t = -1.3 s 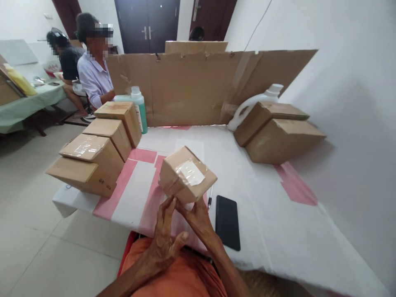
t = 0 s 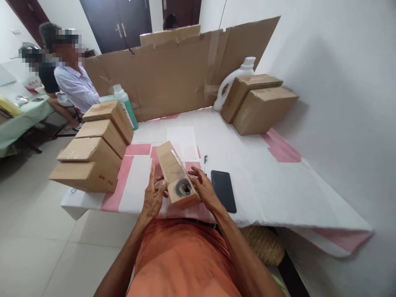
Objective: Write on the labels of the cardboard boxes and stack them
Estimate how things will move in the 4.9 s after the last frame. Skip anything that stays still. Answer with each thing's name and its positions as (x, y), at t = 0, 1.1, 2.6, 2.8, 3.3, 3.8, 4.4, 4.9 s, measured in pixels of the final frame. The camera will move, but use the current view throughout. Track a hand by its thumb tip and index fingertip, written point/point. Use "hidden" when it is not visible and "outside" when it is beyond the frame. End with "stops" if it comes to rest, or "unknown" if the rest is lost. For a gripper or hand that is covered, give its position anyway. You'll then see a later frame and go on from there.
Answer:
tall cardboard box with white label: (176, 175) (177, 167) (192, 203) (191, 202) (191, 206) (185, 204) (182, 204) (180, 205)
left hand: (165, 180)/(153, 165) (150, 157)/(152, 152) (178, 163)/(176, 163) (174, 162)/(172, 163) (177, 167)/(172, 164) (174, 168)/(171, 164) (185, 179)/(177, 164) (184, 179)/(177, 165)
right hand: (190, 174)/(189, 167) (198, 188)/(205, 167) (180, 164)/(184, 165) (176, 163)/(180, 163) (211, 160)/(204, 164) (203, 175)/(204, 176) (195, 160)/(196, 159) (180, 166)/(182, 168)

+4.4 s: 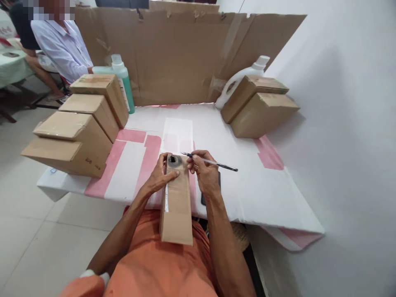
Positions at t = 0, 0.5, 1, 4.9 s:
black and clear pen: (210, 163) (196, 158) (207, 154) (214, 157)
black smartphone: (211, 188) (211, 188) (211, 188) (173, 174)
right hand: (194, 155)/(194, 154) (178, 159)/(179, 161) (191, 153)/(192, 157) (182, 166)/(173, 168)

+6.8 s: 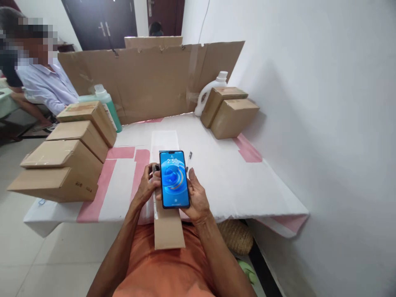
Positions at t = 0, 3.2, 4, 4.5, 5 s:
tall cardboard box with white label: (168, 221) (253, 123) (243, 125) stops
flat cardboard box with printed text: (54, 184) (54, 184) (54, 184) (54, 184) (89, 191)
black smartphone: (174, 179) (202, 188) stops
left hand: (162, 177)/(157, 165) (249, 146)/(234, 132) (161, 157)/(159, 154) (43, 198)/(21, 197) unknown
right hand: (185, 167)/(166, 169) (234, 142)/(245, 142) (190, 142)/(192, 142) unknown

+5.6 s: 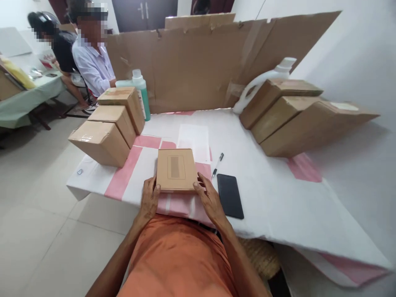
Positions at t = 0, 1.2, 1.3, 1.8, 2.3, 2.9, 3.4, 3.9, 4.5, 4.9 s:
flat cardboard box with printed text: (176, 170) (188, 191) (191, 197) (190, 201) (189, 203) (192, 200) (194, 202) stops
black and clear pen: (217, 166) (217, 166) (217, 166) (217, 166) (217, 166) (218, 163) (226, 152) (210, 173) (203, 178) (216, 179)
left hand: (157, 184)/(158, 175) (173, 189)/(168, 175) (175, 195)/(172, 181) (179, 175)/(176, 170) (179, 177)/(178, 167) (180, 179)/(177, 169) (186, 193)/(174, 168) stops
right hand: (194, 182)/(195, 173) (207, 191)/(203, 195) (210, 196)/(208, 201) (199, 177)/(205, 171) (188, 174)/(189, 175) (217, 162)/(219, 166) (222, 151)/(225, 156) (203, 171)/(198, 170) (191, 176)/(190, 179) (203, 175)/(203, 183)

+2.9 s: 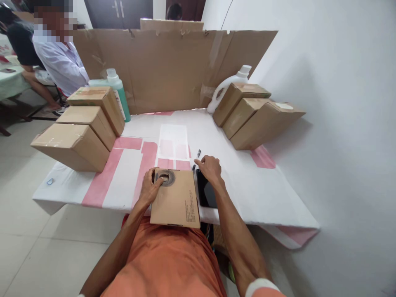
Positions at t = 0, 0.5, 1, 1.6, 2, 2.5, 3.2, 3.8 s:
flat cardboard box with printed text: (175, 198) (176, 199) (176, 201) (175, 203) (176, 202) (176, 200) (176, 198) (171, 186)
black and clear pen: (197, 160) (202, 150) (188, 170) (181, 175) (193, 175) (193, 153) (187, 158) (190, 163)
left hand: (161, 178)/(159, 169) (168, 191)/(156, 168) (167, 191)/(158, 169) (168, 191)/(158, 169) (167, 191)/(157, 169) (167, 190)/(158, 169) (166, 189)/(157, 169) (163, 178)/(154, 162)
right hand: (195, 159)/(197, 162) (199, 149)/(201, 153) (181, 168)/(177, 168) (170, 174)/(170, 177) (181, 173)/(182, 180) (183, 150)/(182, 154) (185, 164)/(190, 165) (198, 190)/(213, 185)

